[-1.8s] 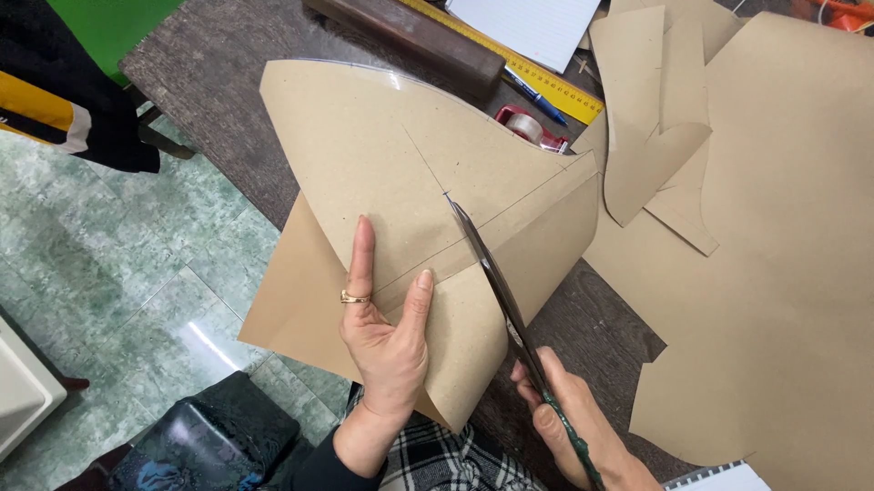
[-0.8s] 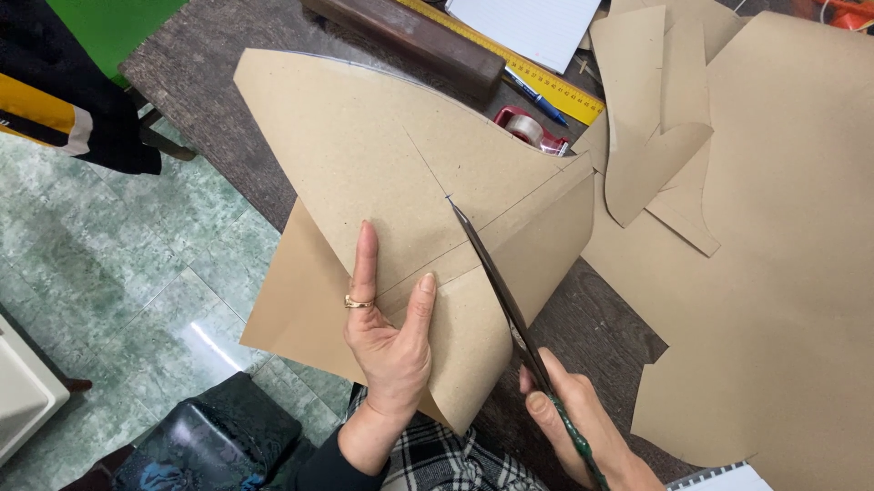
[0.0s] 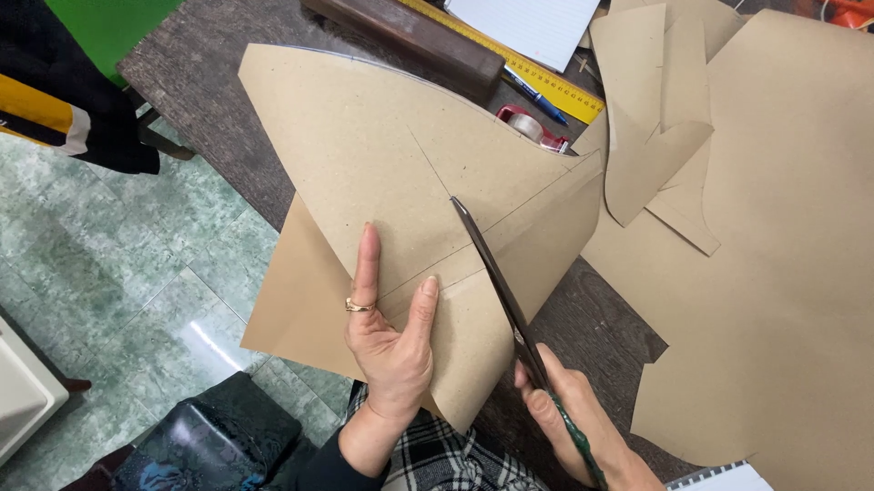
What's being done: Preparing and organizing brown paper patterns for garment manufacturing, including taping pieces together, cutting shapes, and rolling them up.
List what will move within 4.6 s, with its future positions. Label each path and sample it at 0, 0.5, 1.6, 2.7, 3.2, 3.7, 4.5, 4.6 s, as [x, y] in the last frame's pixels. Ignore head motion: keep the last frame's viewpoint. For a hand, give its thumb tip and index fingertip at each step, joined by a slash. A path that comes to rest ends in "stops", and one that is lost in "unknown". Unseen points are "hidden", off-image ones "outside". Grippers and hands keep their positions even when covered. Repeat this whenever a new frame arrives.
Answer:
brown paper pattern piece with dart cutout: [419, 247] [422, 249] [420, 248] [400, 232] [416, 246] stops
left hand: [430, 282]/[368, 236] [431, 285]/[369, 238] [431, 284]/[373, 238] [393, 267]/[331, 216] [407, 286]/[349, 230] [404, 286]/[349, 232] [406, 289]/[349, 239] [405, 290]/[348, 240]
right hand: [532, 392]/[514, 392] [544, 401]/[518, 386] [535, 391]/[523, 396] [562, 418]/[530, 366] [549, 392]/[519, 383] stops

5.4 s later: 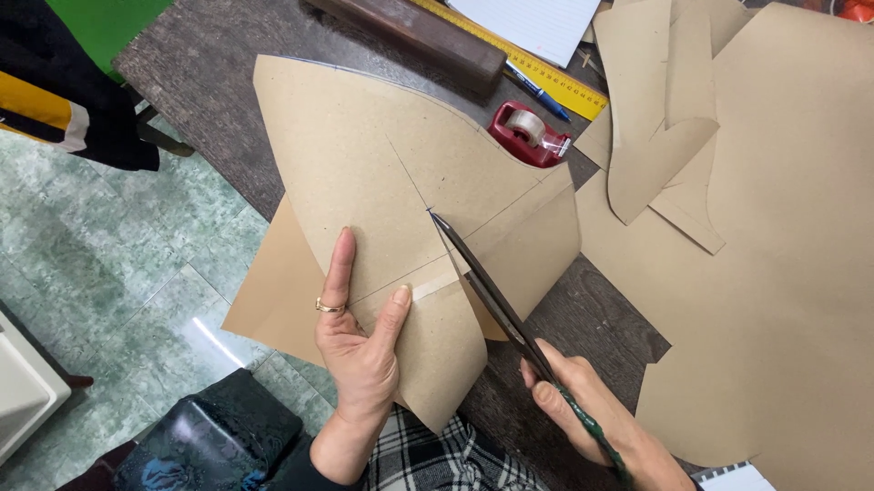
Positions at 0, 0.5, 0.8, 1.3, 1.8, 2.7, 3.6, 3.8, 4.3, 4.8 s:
brown paper pattern piece with dart cutout: [411, 254] [415, 253] [413, 251] [417, 252] [412, 241] [478, 237] [469, 224] [463, 215] [507, 274] [510, 287]
large green-handled scissors: [526, 344] [528, 341] [528, 341] [531, 339] [560, 338] [678, 310] [715, 284] stops
left hand: [404, 292]/[346, 241] [406, 294]/[351, 240] [404, 290]/[348, 239] [408, 290]/[353, 236] [411, 272]/[360, 223] [502, 272]/[458, 211] [483, 258]/[430, 193] [492, 269]/[446, 210] [584, 436]/[616, 409] [256, 234]/[247, 209]
right hand: [540, 388]/[530, 393] [543, 387]/[532, 387] [542, 385]/[534, 386] [544, 384]/[535, 386] [563, 379]/[563, 387] [669, 333]/[687, 310] [780, 124]/[773, 109] [780, 118]/[752, 150] [836, 428]/[803, 371] [868, 450]/outside

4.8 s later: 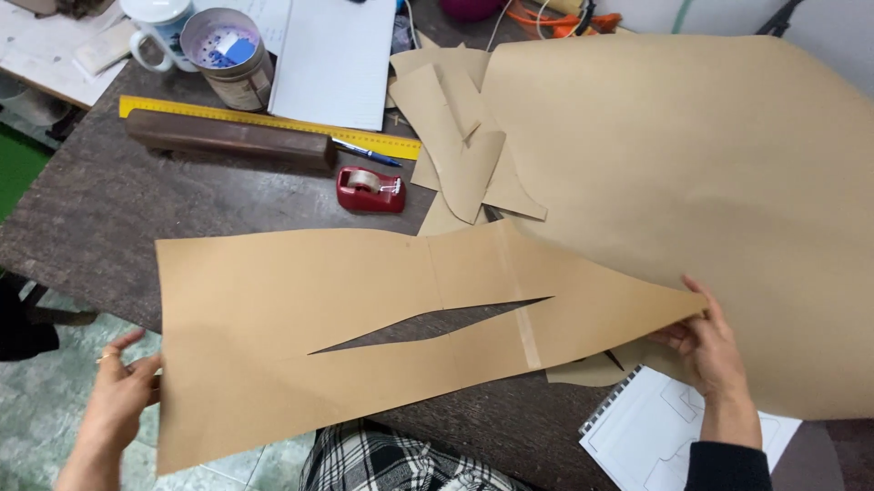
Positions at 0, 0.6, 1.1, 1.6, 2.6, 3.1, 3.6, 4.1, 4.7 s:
brown paper pattern piece with dart cutout: [403, 307] [421, 342] [401, 315] [398, 326] [404, 313] [404, 313] [404, 313] [420, 344] [403, 341]
large green-handled scissors: [494, 214] [494, 214] [494, 214] [494, 214] [494, 214] [494, 214] [522, 262] [554, 266] [278, 264]
left hand: [161, 353]/[147, 335] [76, 308]/[100, 298] [161, 245]/[153, 267] [205, 250]/[189, 268] [314, 271]/[302, 248] [372, 271]/[378, 250] [507, 260]/[528, 249] [527, 261]/[543, 247] [255, 294]/[252, 266]
right hand: [688, 313]/[680, 284] [750, 301]/[757, 293] [680, 316]/[682, 323] [659, 339]/[666, 345] [483, 171]/[467, 140] [768, 233]/[769, 230] [665, 358]/[687, 364] [644, 391]/[648, 385] [638, 404]/[640, 414]

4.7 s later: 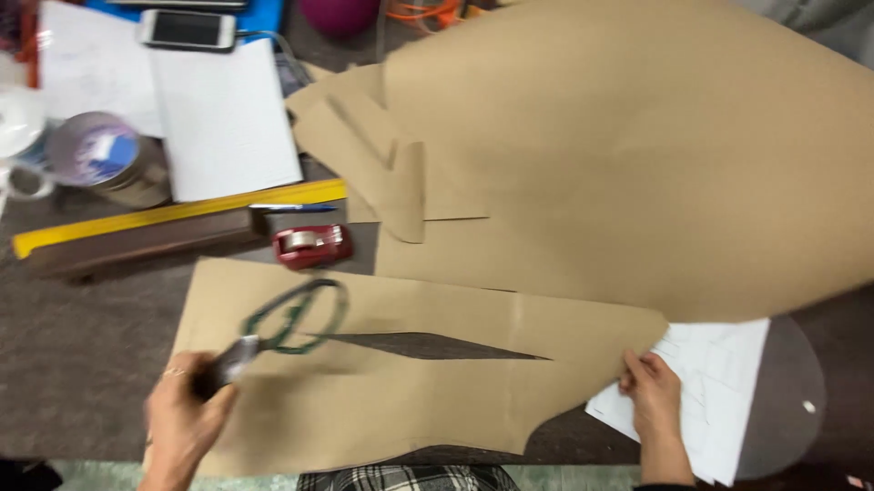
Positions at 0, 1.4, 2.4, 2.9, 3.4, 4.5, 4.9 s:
brown paper pattern piece with dart cutout: [396, 375] [444, 453] stops
large green-handled scissors: [246, 348] [133, 321] stops
large brown paper sheet: [601, 164] [601, 164] [622, 171] [708, 149] outside [588, 307] [557, 325]
left hand: [233, 389]/[218, 363] [207, 289]/[218, 259] [476, 228]/[453, 198] [474, 195]/[438, 168] [500, 127]/[492, 101] [455, 303]/[444, 250] outside
right hand: [627, 352]/[632, 360] [808, 281]/[803, 280] outside unknown

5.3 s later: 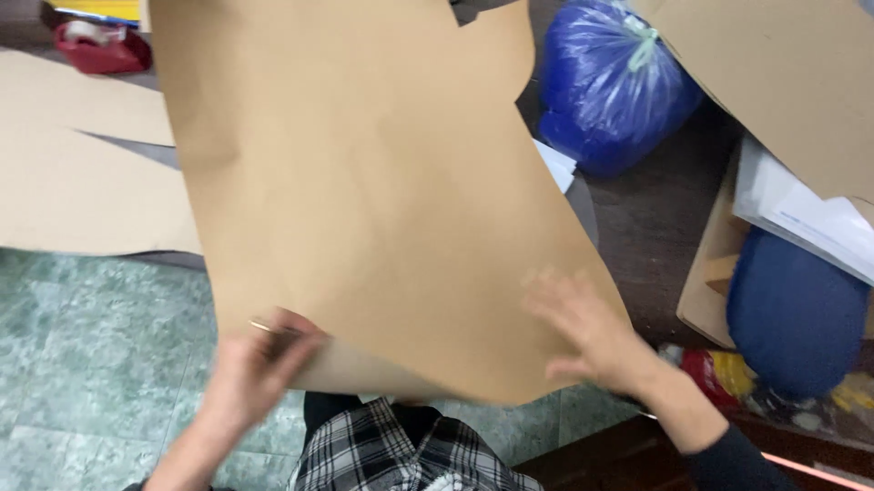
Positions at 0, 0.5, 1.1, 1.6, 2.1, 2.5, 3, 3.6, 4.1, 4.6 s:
large brown paper sheet: [376, 191] [359, 195] [362, 194] [364, 192] [365, 187] [360, 171] [349, 152] [315, 114] [300, 91] [291, 76]
left hand: [319, 346]/[317, 340] [232, 347]/[196, 312] [355, 349]/[365, 270] [363, 339]/[350, 289] [349, 320]/[358, 269] [345, 298]/[349, 257] [320, 270]/[332, 223] [236, 196]/[249, 166] [194, 146]/[221, 115] [163, 88]/[182, 37]
right hand: [547, 364]/[530, 297] [505, 312]/[534, 296] [466, 287]/[460, 243] [463, 315]/[450, 272] [460, 303]/[445, 255] [464, 280]/[447, 254] [456, 246]/[437, 221] [432, 181]/[415, 152] [433, 126]/[418, 87] [424, 82]/[425, 67]

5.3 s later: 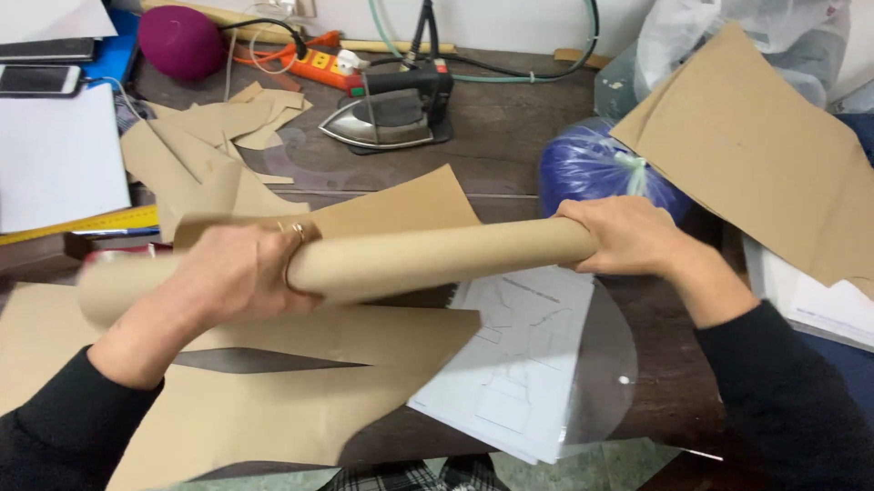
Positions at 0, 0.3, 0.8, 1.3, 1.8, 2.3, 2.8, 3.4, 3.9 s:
large brown paper sheet: [376, 252] [447, 283] [500, 307] [533, 290] [543, 293] [640, 290] outside outside outside
left hand: [313, 307]/[308, 250] [418, 333]/[393, 271] [457, 344]/[445, 287] [488, 319]/[487, 269] [523, 325]/[523, 272] [629, 321]/[624, 274] [816, 286]/[786, 228] outside outside
right hand: [564, 280]/[558, 236] [646, 273]/[637, 231] [689, 292]/[675, 265] [707, 343]/[667, 303] [687, 347]/[663, 285] [770, 332]/[745, 280] outside outside outside

